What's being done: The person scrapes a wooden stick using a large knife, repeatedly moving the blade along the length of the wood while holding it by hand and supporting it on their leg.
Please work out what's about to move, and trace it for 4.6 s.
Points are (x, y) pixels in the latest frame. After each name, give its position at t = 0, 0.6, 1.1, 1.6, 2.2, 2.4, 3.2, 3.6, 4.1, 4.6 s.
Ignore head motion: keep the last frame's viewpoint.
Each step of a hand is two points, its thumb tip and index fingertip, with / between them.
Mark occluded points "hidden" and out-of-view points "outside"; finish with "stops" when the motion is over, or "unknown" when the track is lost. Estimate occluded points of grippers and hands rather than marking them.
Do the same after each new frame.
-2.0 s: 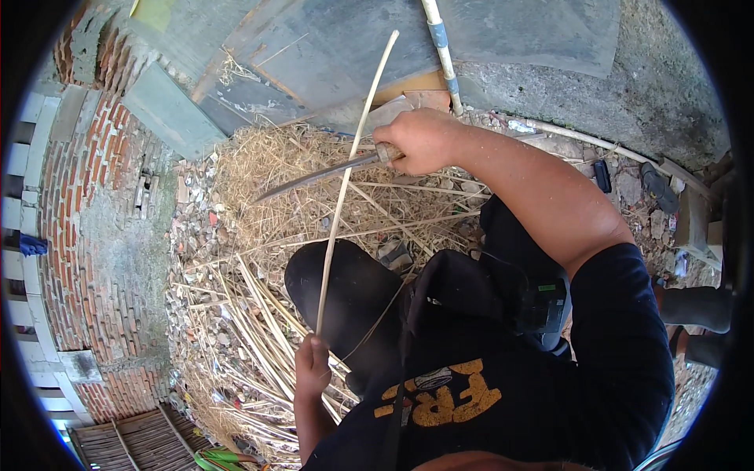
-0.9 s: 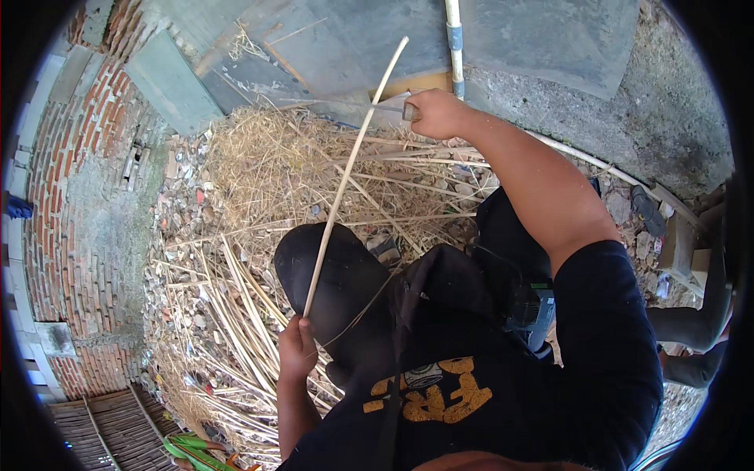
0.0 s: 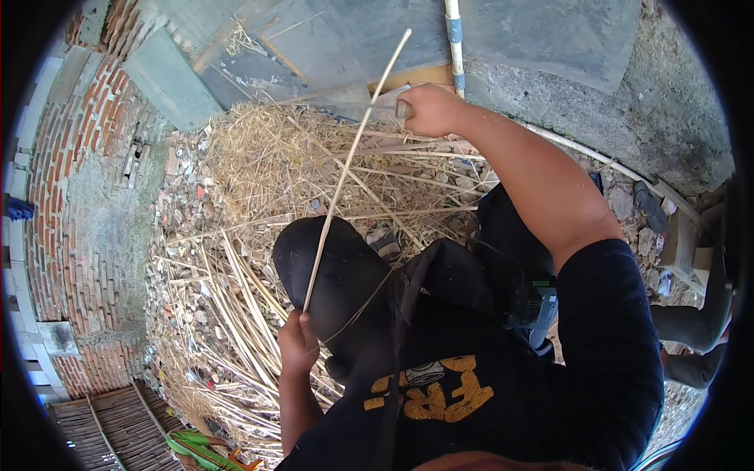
large knife with wooden handle: (363, 104) (320, 170) (324, 183) (328, 173) (360, 117) (350, 115) (329, 167) (331, 160) (325, 177) (332, 148)
right hand: (410, 129)/(405, 120) (393, 163)/(388, 153) (398, 155)/(391, 145) (403, 147)/(396, 136) (405, 129)/(399, 119) (407, 129)/(401, 117) (402, 153)/(395, 141) (406, 144)/(397, 132) (403, 154)/(394, 142) (401, 141)/(394, 129)

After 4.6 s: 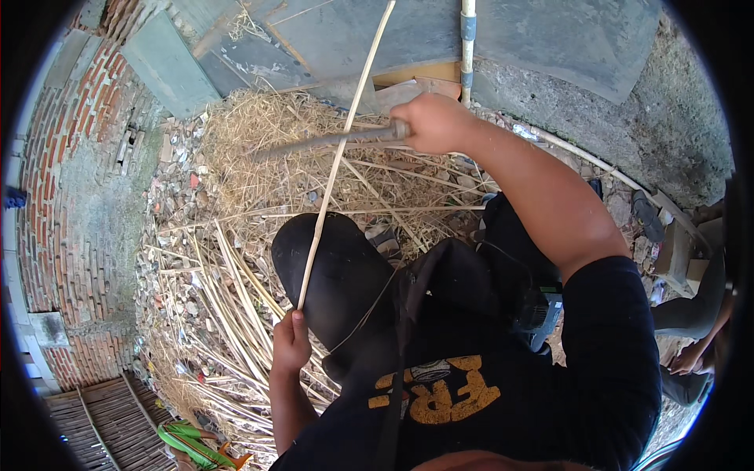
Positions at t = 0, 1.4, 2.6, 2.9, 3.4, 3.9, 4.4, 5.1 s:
long pale wooden stick: (336, 166) (339, 172) (343, 177) (337, 175) (342, 182) (338, 187) (349, 177) (346, 173)
large knife with wooden handle: (339, 139) (350, 118) (343, 175) (338, 159) (341, 138) (333, 169) (361, 121) (349, 116)
right hand: (412, 136)/(405, 123) (413, 131)/(409, 121) (418, 159)/(406, 151) (413, 154)/(402, 148) (412, 142)/(403, 132) (411, 146)/(402, 136) (416, 139)/(409, 128) (416, 127)/(409, 116)

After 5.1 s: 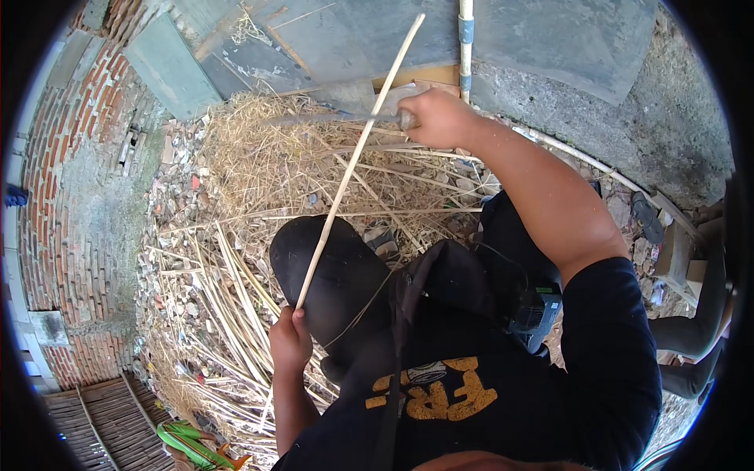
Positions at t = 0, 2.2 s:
long pale wooden stick: (348, 174) (225, 257)
large knife with wooden handle: (351, 118) (392, 28)
left hand: (299, 307)/(297, 321) (216, 264)/(207, 278)
right hand: (417, 129)/(410, 118) (435, 78)/(438, 68)

